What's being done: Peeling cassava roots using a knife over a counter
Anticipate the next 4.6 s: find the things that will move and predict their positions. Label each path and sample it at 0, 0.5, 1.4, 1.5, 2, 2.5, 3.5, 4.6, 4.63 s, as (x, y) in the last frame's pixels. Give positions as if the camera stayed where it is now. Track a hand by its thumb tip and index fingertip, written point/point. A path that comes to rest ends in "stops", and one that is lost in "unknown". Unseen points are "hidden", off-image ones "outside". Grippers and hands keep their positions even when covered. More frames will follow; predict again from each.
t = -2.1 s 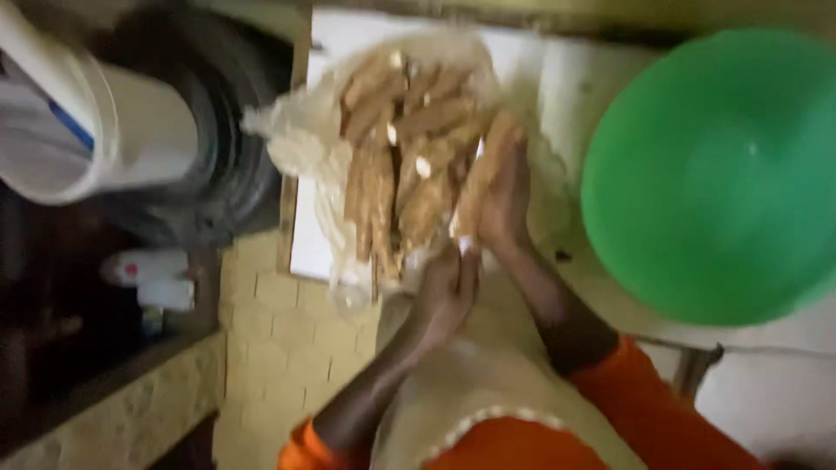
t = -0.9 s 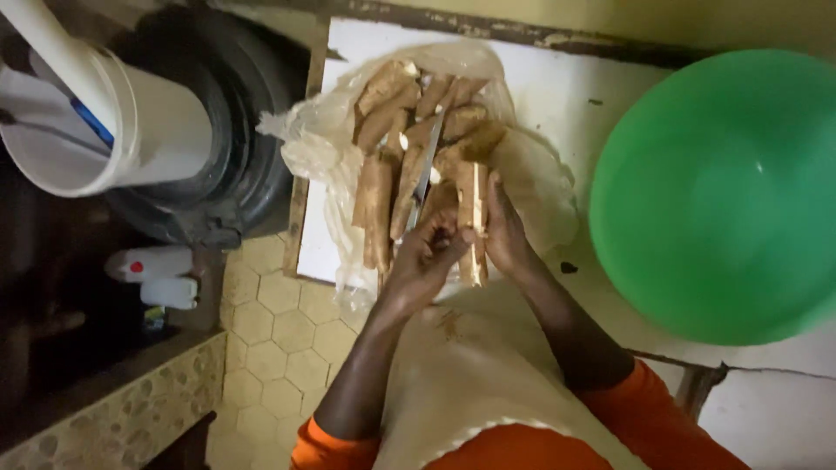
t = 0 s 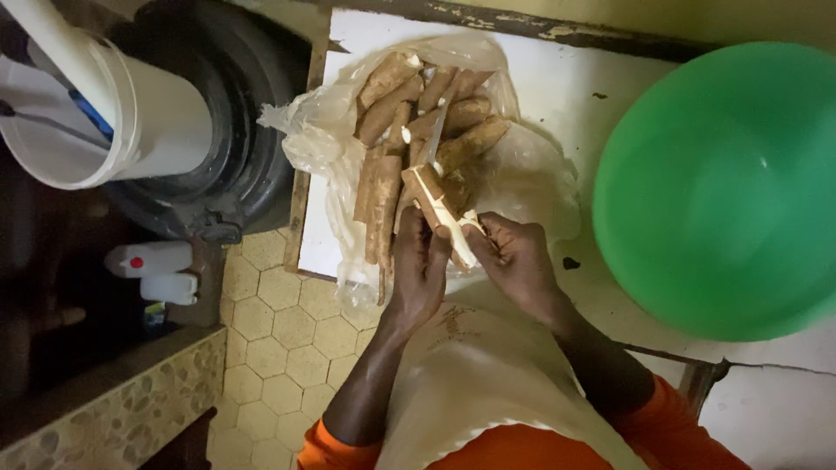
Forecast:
cassava root: (440, 217) (455, 215) (458, 219) (464, 217) (450, 220) (465, 208) (455, 211) (463, 212) (462, 213)
left hand: (436, 224)/(443, 218) (465, 232)/(443, 203) (465, 235)/(446, 198) (471, 228)/(453, 196) (436, 215)/(454, 210) (473, 218)/(466, 214) (468, 198)/(437, 185) (467, 220)/(458, 212) (463, 219)/(454, 210)
right hand: (471, 230)/(466, 244) (479, 218)/(461, 226) (477, 194)/(472, 223) (479, 196)/(471, 219) (496, 183)/(492, 228) (493, 169)/(484, 216) (483, 175)/(474, 203) (511, 189)/(499, 206) (509, 188)/(496, 204)

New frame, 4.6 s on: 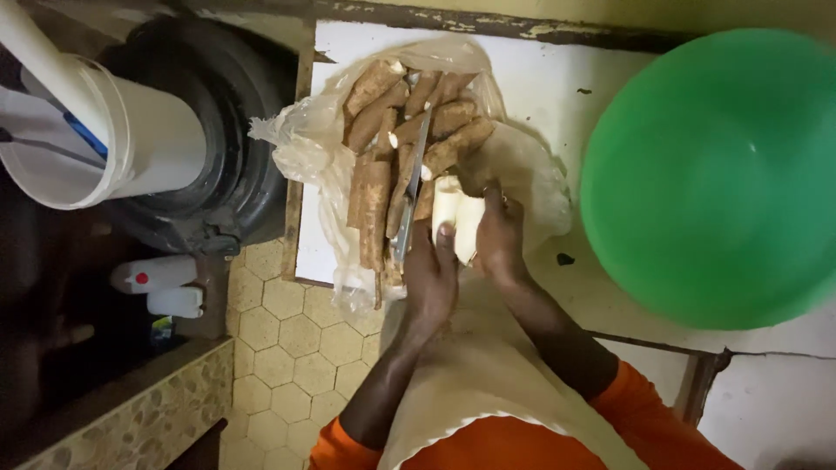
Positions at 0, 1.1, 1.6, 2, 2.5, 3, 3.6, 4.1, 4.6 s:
cassava root: (447, 214) (418, 208) (501, 206) (490, 189) (497, 177) (503, 174) (494, 180) (486, 184) (504, 194)
kitchen knife: (411, 191) (411, 191) (411, 191) (412, 173) (458, 255) (468, 252) (473, 242) stops
left hand: (446, 220)/(439, 211) (400, 217)/(406, 203) (423, 194)/(403, 173) (434, 201)/(412, 182) (464, 265)/(465, 256) (470, 273)/(464, 271) (479, 271)/(476, 277) (466, 260)/(471, 276) (475, 264)/(474, 275)
right hand: (492, 186)/(480, 203) (492, 169)/(511, 159) (507, 195)/(498, 207) (514, 167)/(478, 171) (529, 146)/(486, 150) (536, 150)/(489, 161) (536, 163)/(483, 172) (524, 172)/(480, 182) (549, 147)/(503, 180)

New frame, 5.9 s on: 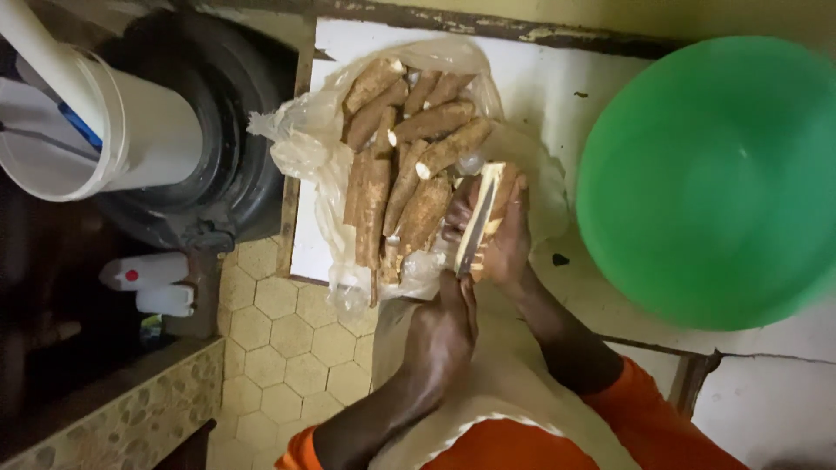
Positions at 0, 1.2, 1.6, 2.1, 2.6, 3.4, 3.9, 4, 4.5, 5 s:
cassava root: (486, 219) (485, 231) (474, 237) (471, 240) (475, 227) (480, 210) (448, 213) (463, 231) (473, 175) (485, 171)
kitchen knife: (468, 255) (467, 237) (453, 233) (450, 229) (455, 244) (431, 231) (380, 188) (396, 193) (427, 240) (453, 261)
left hand: (470, 287)/(464, 282) (464, 271)/(444, 220) (454, 264)/(456, 249) (448, 274)/(466, 294) (451, 274)/(452, 279) (465, 263)/(449, 253) (401, 216)/(401, 189) (409, 215)/(409, 177) (426, 275)/(443, 278) (447, 288)/(460, 297)
right hand: (528, 184)/(478, 206) (511, 195)/(471, 203) (465, 236)/(471, 211) (478, 228)/(485, 207) (500, 176)/(459, 203) (508, 180)/(475, 164) (519, 188)/(479, 215) (491, 188)/(450, 211) (483, 151)/(455, 162) (499, 150)/(471, 171)

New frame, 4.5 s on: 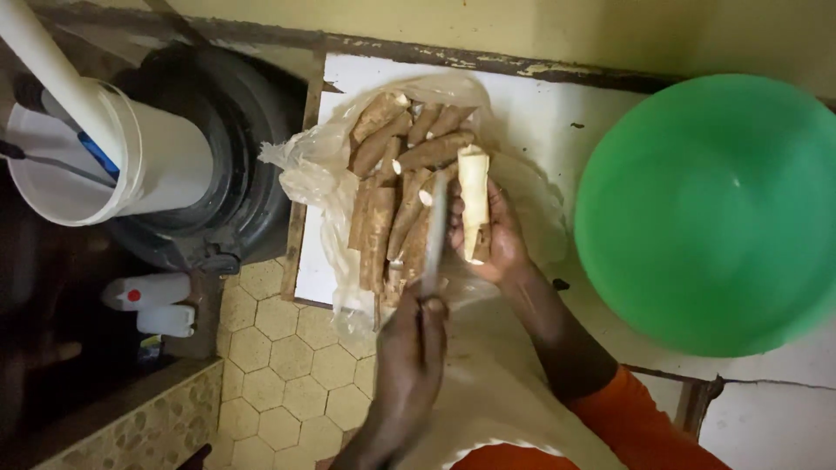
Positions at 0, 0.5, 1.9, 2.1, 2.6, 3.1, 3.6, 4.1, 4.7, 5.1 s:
cassava root: (474, 204) (487, 202) (494, 198) (486, 204) (478, 211) (472, 212) (468, 208) (442, 218) (458, 212) (465, 211)
kitchen knife: (431, 268) (456, 288) (458, 283) (454, 279) (453, 271) (471, 265) (427, 249) (407, 252) (428, 254) (445, 264)
left hand: (430, 303)/(447, 304) (450, 314)/(463, 323) (453, 315)/(459, 327) (457, 312)/(456, 321) (457, 298)/(472, 312) (464, 301)/(465, 302) (461, 268)/(451, 274) (442, 274)/(437, 245) (426, 279)/(434, 257) (432, 296)/(442, 300)
right hand: (484, 181)/(457, 191) (499, 183)/(473, 202) (513, 165)/(477, 197) (514, 177)/(469, 203) (507, 189)/(457, 209) (508, 175)/(458, 197) (505, 177)/(457, 191) (445, 231)/(425, 220) (449, 246)/(461, 189) (481, 186)/(424, 182)

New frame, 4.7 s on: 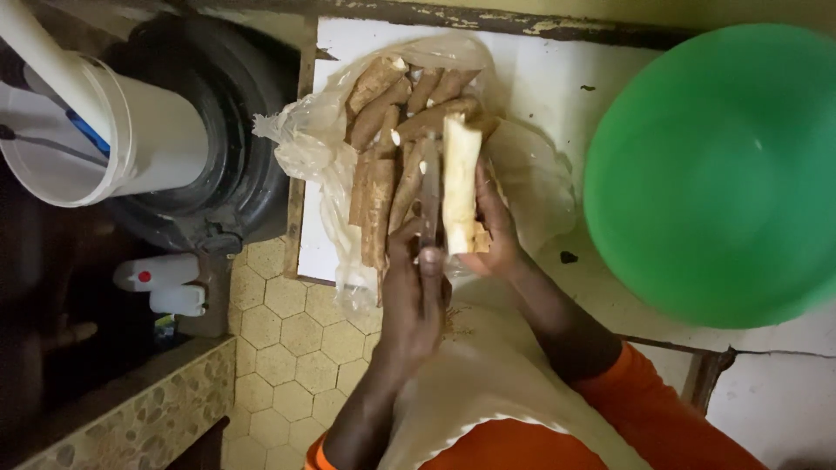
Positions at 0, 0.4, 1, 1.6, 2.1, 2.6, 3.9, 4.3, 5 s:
cassava root: (461, 184) (467, 183) (474, 185) (483, 181) (474, 181) (469, 193) (485, 179) stops
kitchen knife: (430, 228) (447, 238) (458, 239) (456, 236) (454, 247) (462, 258) (458, 223) (464, 217) (457, 218)
left hand: (427, 254)/(436, 231) (434, 272)/(445, 276) (454, 263)/(467, 282) (466, 261)/(463, 281) (455, 274)/(468, 283) (464, 284)/(475, 301) (468, 256)/(459, 272) (457, 252)/(444, 261) (454, 242)/(461, 285)
right hand: (451, 220)/(463, 160) (484, 156)/(424, 153) (496, 171)/(446, 174) (498, 164)/(455, 170) (494, 167)/(450, 174) (494, 177)/(450, 183) (507, 173)/(468, 178) (507, 168)/(468, 173) (525, 152)/(465, 162)

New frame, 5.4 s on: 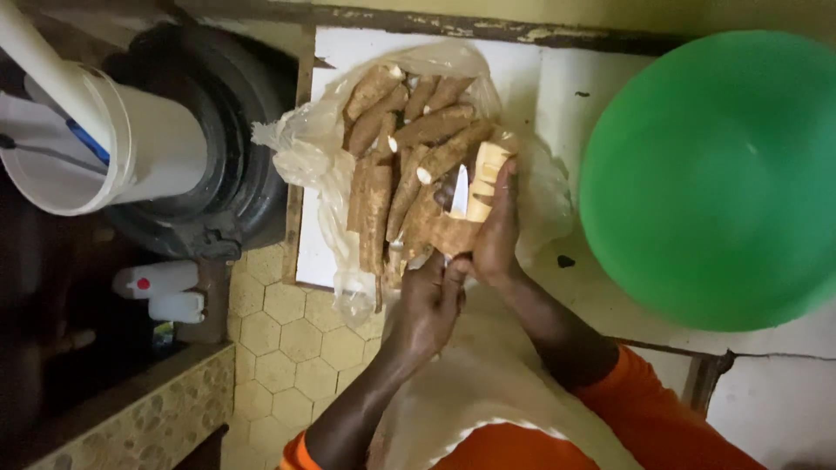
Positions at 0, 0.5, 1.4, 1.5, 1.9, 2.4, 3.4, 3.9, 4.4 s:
cassava root: (482, 192) (482, 184) (519, 168) (522, 168) (509, 184) (495, 196) (486, 224) (493, 217) (492, 216)
kitchen knife: (456, 214) (458, 210) (462, 224) (433, 215) (424, 226) (430, 231) (447, 238) (464, 265) (467, 271)
left hand: (464, 261)/(462, 280) (463, 241)/(457, 268) (484, 249)/(467, 270) (456, 231)/(444, 251) (444, 257)/(438, 244) (432, 265)/(433, 263) (435, 271)/(451, 264) (455, 297)/(458, 297) (466, 306)/(458, 313)
right hand: (505, 166)/(497, 147) (516, 159)/(516, 156) (550, 140)/(519, 145) (568, 139)/(517, 137) (539, 141)/(502, 148) (520, 158)/(477, 162) (507, 183)/(465, 183) (520, 174)/(471, 159) (526, 185)/(477, 175)

